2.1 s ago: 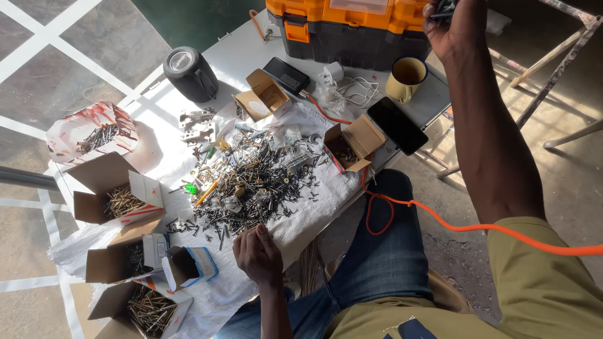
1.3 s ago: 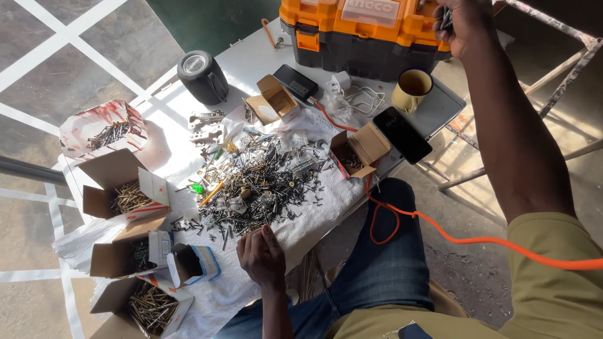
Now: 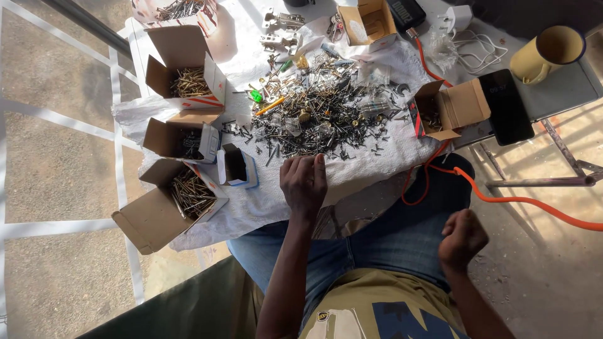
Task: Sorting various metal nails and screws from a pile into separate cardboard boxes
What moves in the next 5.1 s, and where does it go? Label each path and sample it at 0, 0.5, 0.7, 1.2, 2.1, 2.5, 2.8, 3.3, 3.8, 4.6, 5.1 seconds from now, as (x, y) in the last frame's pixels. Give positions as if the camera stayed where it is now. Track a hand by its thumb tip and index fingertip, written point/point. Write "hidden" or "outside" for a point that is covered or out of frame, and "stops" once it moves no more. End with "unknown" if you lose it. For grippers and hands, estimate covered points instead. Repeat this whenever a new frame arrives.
bunch of dark washers and nuts: hidden hidden hidden hidden (306, 127) (302, 151) (301, 154) (287, 155) stops
left hand: (321, 156)/(320, 163) (309, 155)/(310, 152) (307, 155)/(309, 154) (304, 157)/(307, 154) (304, 154)/(293, 139) (304, 156)/(299, 147) (307, 156)/(296, 154) (296, 154)/(286, 145) (298, 155)/(288, 147) (298, 154)/(287, 148) (293, 155)/(283, 147)
right hand: (468, 208)/(448, 227) (334, 151)/(330, 141) (330, 144)/(327, 139) (327, 121)/(323, 110) (313, 125)/(310, 129) (303, 146)/(301, 154) (307, 143)/(307, 154) (284, 104)/(291, 104) (290, 116)/(291, 112) (321, 113)/(314, 111) (334, 117)/(315, 129)

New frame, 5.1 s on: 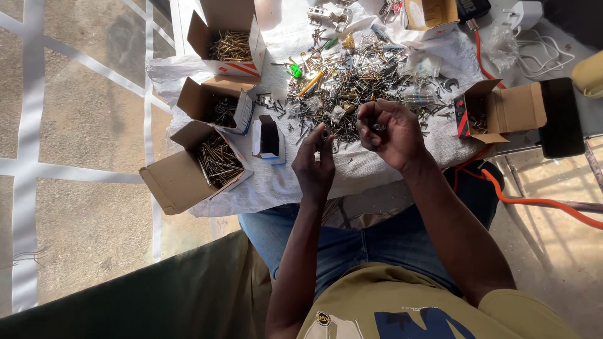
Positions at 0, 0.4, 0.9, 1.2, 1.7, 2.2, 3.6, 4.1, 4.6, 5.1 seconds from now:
small silver wrench: (442, 83) (442, 83) (442, 83) (442, 83) (442, 83) (442, 83) (422, 69) (433, 55) (384, 75) (395, 66)
bunch of dark washers and nuts: (324, 136) (321, 136) (343, 137) (366, 142) (345, 153) (324, 164) stops
left hand: (331, 136)/(323, 125) (328, 138)/(316, 127) (354, 146)/(339, 130) (335, 152)/(332, 123) (328, 157)/(341, 143) (309, 138)/(323, 148) (311, 143)/(323, 148) stops
right hand: (381, 102)/(358, 111) (374, 101)/(345, 115) (343, 123)/(338, 131) (365, 119)/(357, 131) (370, 146)/(367, 145) (413, 107)/(418, 93) (422, 78)/(428, 78) (423, 60)/(446, 72) (392, 84)/(395, 78) (393, 80)/(398, 83)

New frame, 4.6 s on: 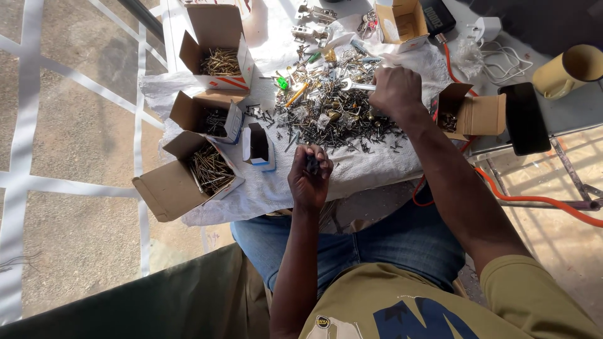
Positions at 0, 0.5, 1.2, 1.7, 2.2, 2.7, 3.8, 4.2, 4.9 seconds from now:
small silver wrench: (364, 87) (372, 78) (348, 70) (370, 72) (359, 90) hidden (393, 201) outside outside
bunch of dark washers and nuts: (312, 165) (312, 166) (311, 162) (313, 161) (312, 162) (314, 158) (322, 161) stops
left hand: (299, 151)/(310, 155) (299, 151)/(310, 154) (300, 149)/(309, 150) (300, 149)/(311, 147) (299, 149)/(311, 147) (283, 150)/(309, 141) (290, 154)/(316, 142) (293, 152)/(317, 144) (294, 151)/(317, 143)
right hand: (372, 94)/(375, 89) (372, 90)/(376, 92) (353, 84)/(348, 71) (352, 81)/(354, 80) (346, 97)/(350, 103) (333, 138)/(329, 114) (390, 207)/(380, 209) outside outside

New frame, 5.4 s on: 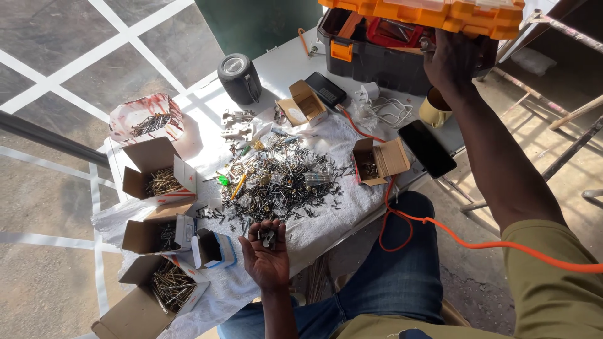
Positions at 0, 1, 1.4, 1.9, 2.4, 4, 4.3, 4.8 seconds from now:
orange toolbox lid: (422, 9) (416, 33) (410, 42) (410, 42) (410, 42) hidden hidden hidden
left hand: (241, 240)/(258, 227) (241, 244)/(258, 231) (260, 228)/(268, 223) (354, 198)/(355, 192) (260, 231)/(259, 229) (262, 231)/(262, 234) (266, 225)/(264, 226) (266, 225)/(266, 227)
right hand: (426, 39)/(435, 29) (391, 68)/(401, 43) (349, 160)/(341, 157) (332, 174)/(334, 198) (436, 64)/(448, 60) (475, 136)/(465, 149) (371, 251)/(374, 267) (311, 186)/(308, 173)

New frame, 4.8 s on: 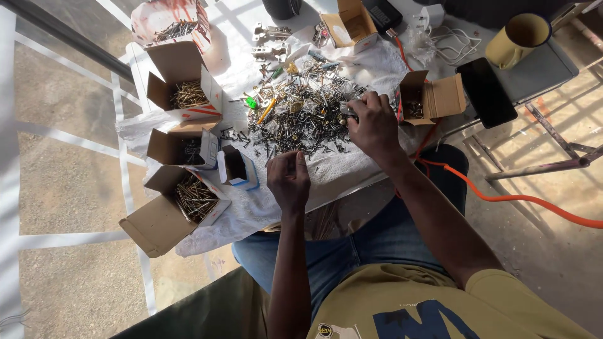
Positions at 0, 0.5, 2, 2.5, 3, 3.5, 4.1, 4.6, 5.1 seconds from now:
small clear pack of metal bits: (349, 109) (359, 91) (380, 63) stops
handful of small black screws: hidden hidden (353, 153) (370, 139) (353, 135) (348, 137) (341, 139) (324, 150) (310, 160)
left hand: (300, 152)/(300, 154) (298, 151)/(299, 154) (302, 168)/(303, 169) (314, 169)/(311, 169) (297, 166)/(297, 167) (275, 168)/(271, 160) (305, 163)/(316, 153) (297, 166)/(309, 153) (292, 154)/(307, 148)
right hand: (351, 119)/(350, 105) (361, 88)/(359, 91) (344, 155)/(345, 152) (367, 129)/(367, 128) (336, 137)/(340, 137) (337, 147)/(337, 144) (342, 124)/(336, 129) (288, 177)/(287, 180) (371, 146)/(375, 139)

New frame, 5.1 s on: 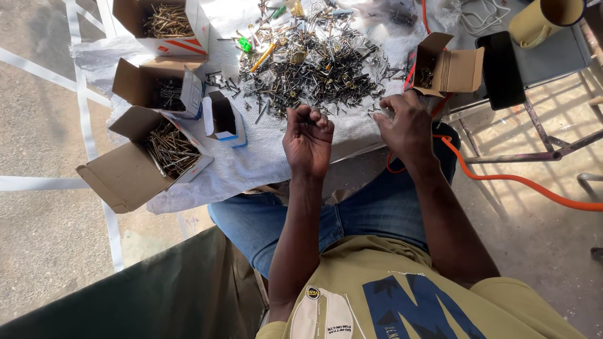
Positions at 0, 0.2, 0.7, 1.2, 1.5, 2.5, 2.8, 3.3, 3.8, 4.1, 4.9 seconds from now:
handful of small black screws: (308, 121) (322, 120) (320, 121) (326, 142) hidden hidden (308, 130) (300, 135) (281, 151) (278, 151) (277, 157)
left hand: (288, 113)/(307, 108) (300, 112)/(322, 102) (304, 110)/(321, 106) (310, 127)/(324, 129) (340, 149)/(342, 169) (337, 144)/(344, 162) (294, 121)/(310, 116) (288, 124)/(301, 117) (262, 144)/(275, 134) (260, 146)/(273, 136) (257, 149)/(270, 146)
right hand: (377, 114)/(382, 106) (377, 108)/(381, 107) (363, 100)/(362, 98) (376, 121)/(378, 121) (407, 119)/(404, 120) (337, 110)/(339, 109) (319, 119)/(319, 117) (291, 121)/(286, 119) (321, 119)/(324, 114) (330, 114)/(331, 112) (305, 122)/(305, 120)

